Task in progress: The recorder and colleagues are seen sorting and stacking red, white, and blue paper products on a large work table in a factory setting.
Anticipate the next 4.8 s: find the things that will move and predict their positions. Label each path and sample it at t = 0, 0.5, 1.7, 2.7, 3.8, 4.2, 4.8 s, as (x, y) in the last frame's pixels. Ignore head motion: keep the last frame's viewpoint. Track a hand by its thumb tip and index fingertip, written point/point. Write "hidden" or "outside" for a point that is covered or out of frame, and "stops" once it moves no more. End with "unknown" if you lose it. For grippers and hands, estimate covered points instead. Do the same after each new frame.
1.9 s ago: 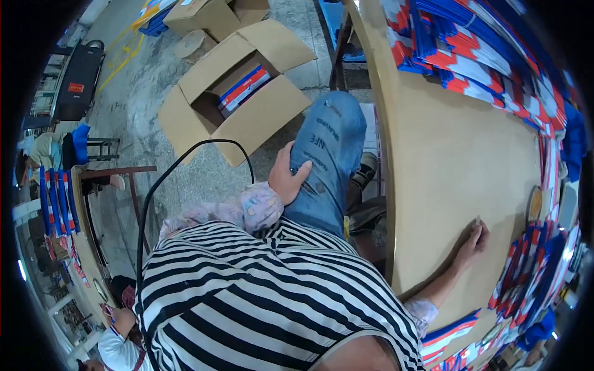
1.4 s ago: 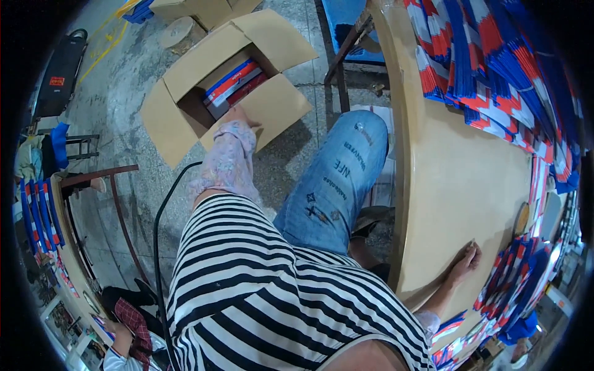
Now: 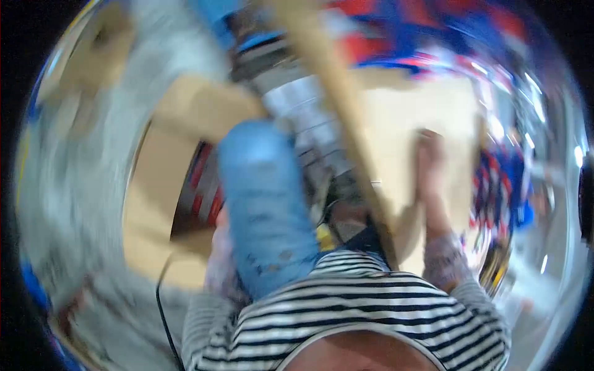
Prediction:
open brown cardboard box: (181, 181) (231, 104) (178, 88) (148, 189) (198, 211) (205, 199) (209, 199)
left hand: (280, 165)/(276, 157) (415, 173)/(418, 162) (215, 240)/(200, 227) (272, 317)/(269, 301) (197, 150)/(175, 145) (214, 156)/(196, 149) (177, 184)/(162, 177)
right hand: (421, 144)/(421, 134) (406, 143)/(408, 138) (188, 200)/(185, 195) (270, 294)/(270, 289) (317, 324)/(316, 317) (312, 318)/(312, 312) (309, 316)/(310, 311)

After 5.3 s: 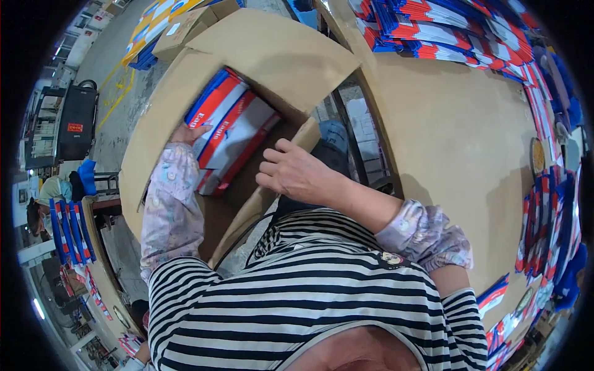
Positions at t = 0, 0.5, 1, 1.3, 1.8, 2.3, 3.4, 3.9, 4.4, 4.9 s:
open brown cardboard box: (243, 130) (244, 152) stops
stack of flat red, white and blue Eagle cartons: (230, 130) (217, 132) (172, 111) (250, 69) (507, 193) (460, 200) (471, 223) (506, 233) (475, 242) (447, 228)
left hand: (206, 130)/(183, 101) (198, 131)/(179, 126) (160, 137)/(134, 133) unknown
right hand: (275, 186)/(271, 183) (319, 180)/(310, 172) (318, 173)/(321, 134) (321, 219)/(362, 89) (522, 272)/(531, 248) (489, 229)/(489, 226) (499, 249)/(495, 242) (545, 286)/(546, 279) (518, 234)/(521, 203) (489, 232)/(503, 233)

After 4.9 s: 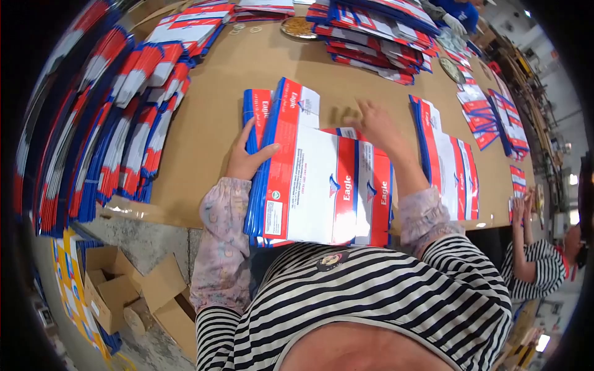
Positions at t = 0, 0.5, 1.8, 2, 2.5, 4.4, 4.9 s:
stack of flat red, white and blue Eagle cartons: (317, 181) (305, 180) (313, 118) (321, 111) (325, 118) (350, 103) (339, 100)
thin yellow rubber band: hidden hidden (405, 112) (405, 112) (405, 112) (405, 112) (373, 101)
left hand: (278, 146)/(258, 120) (254, 164)/(240, 129) (280, 126)/(248, 93) (280, 127)/(254, 91) (264, 122)/(246, 87) (342, 124)/(271, 40) (330, 121)/(263, 54)
right hand: (345, 122)/(354, 101) (378, 142)/(381, 136) (458, 126)/(438, 120) (458, 128)/(444, 118) (395, 77)/(375, 74) unknown

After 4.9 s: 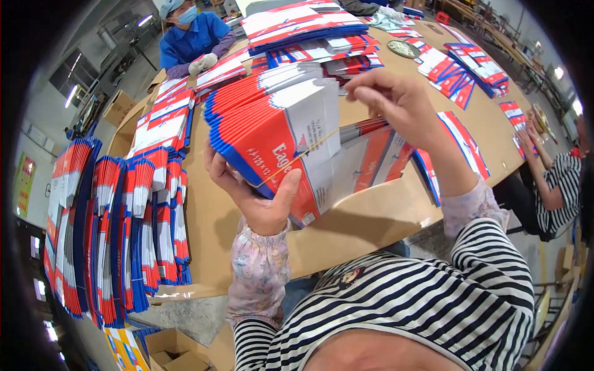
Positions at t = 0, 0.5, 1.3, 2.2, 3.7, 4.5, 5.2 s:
stack of flat red, white and blue Eagle cartons: (302, 148) (302, 143) (315, 145) (321, 204) (328, 181) stops
thin yellow rubber band: (320, 142) hidden hidden hidden (285, 127) (282, 135) (282, 127)
left hand: (298, 173)/(224, 146) (292, 185)/(261, 143) (271, 184)/(240, 161) (259, 176)/(264, 180) (285, 127)/(285, 126) (275, 124)/(277, 127) (281, 123)/(283, 127)
right hand: (355, 90)/(348, 88) (316, 129)/(329, 147) (318, 31)/(322, 57) (335, 114)/(337, 121) (287, 120)/(287, 120) (294, 116)/(291, 116) (287, 122)/(287, 128)

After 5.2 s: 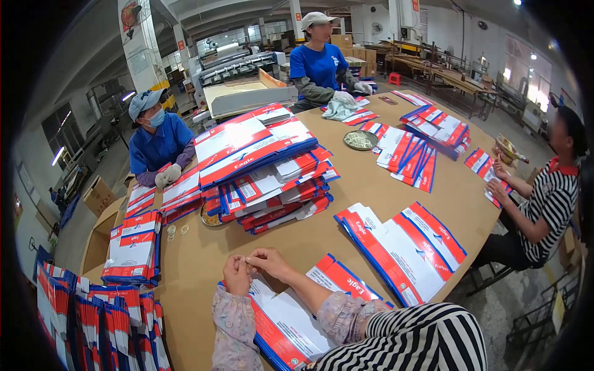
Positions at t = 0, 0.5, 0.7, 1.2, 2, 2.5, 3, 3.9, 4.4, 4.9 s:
left hand: (243, 257)/(245, 260) (245, 259)/(246, 258) (251, 260)/(251, 258) (250, 261)/(251, 261) (241, 260)/(241, 260) (245, 264)/(244, 261) (205, 222)/(204, 222) (102, 232)/(98, 213) unknown
right hand: (248, 258)/(248, 263) (248, 253)/(253, 264) (249, 251)/(254, 262) (248, 253)/(253, 264) (243, 260)/(242, 263) (249, 260)/(247, 264) (248, 262)/(249, 267) (251, 265)/(253, 266) (252, 263)/(253, 267) (298, 238)/(290, 189)

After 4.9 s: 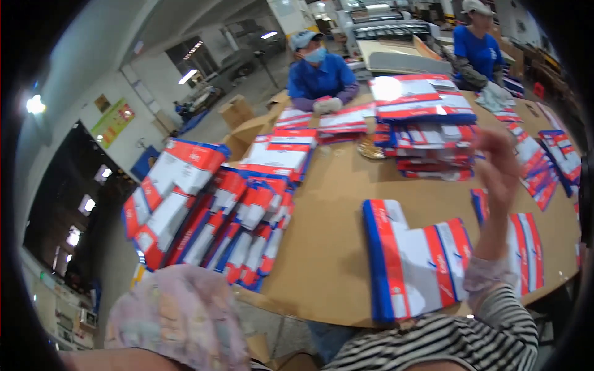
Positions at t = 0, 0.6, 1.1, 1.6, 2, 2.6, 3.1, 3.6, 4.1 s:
stack of flat red, white and blue Eagle cartons: (416, 264) (416, 264) (416, 264) (415, 266) (419, 260) (412, 257) (422, 256) (418, 262) (408, 246)
right hand: (479, 170)/(481, 139) (554, 233)/(576, 184) (462, 179)/(465, 164) (394, 229)/(403, 216) (404, 219)/(413, 211) (404, 219)/(409, 210) (398, 221)/(406, 216) (399, 224)/(407, 218) (380, 216)/(386, 203)

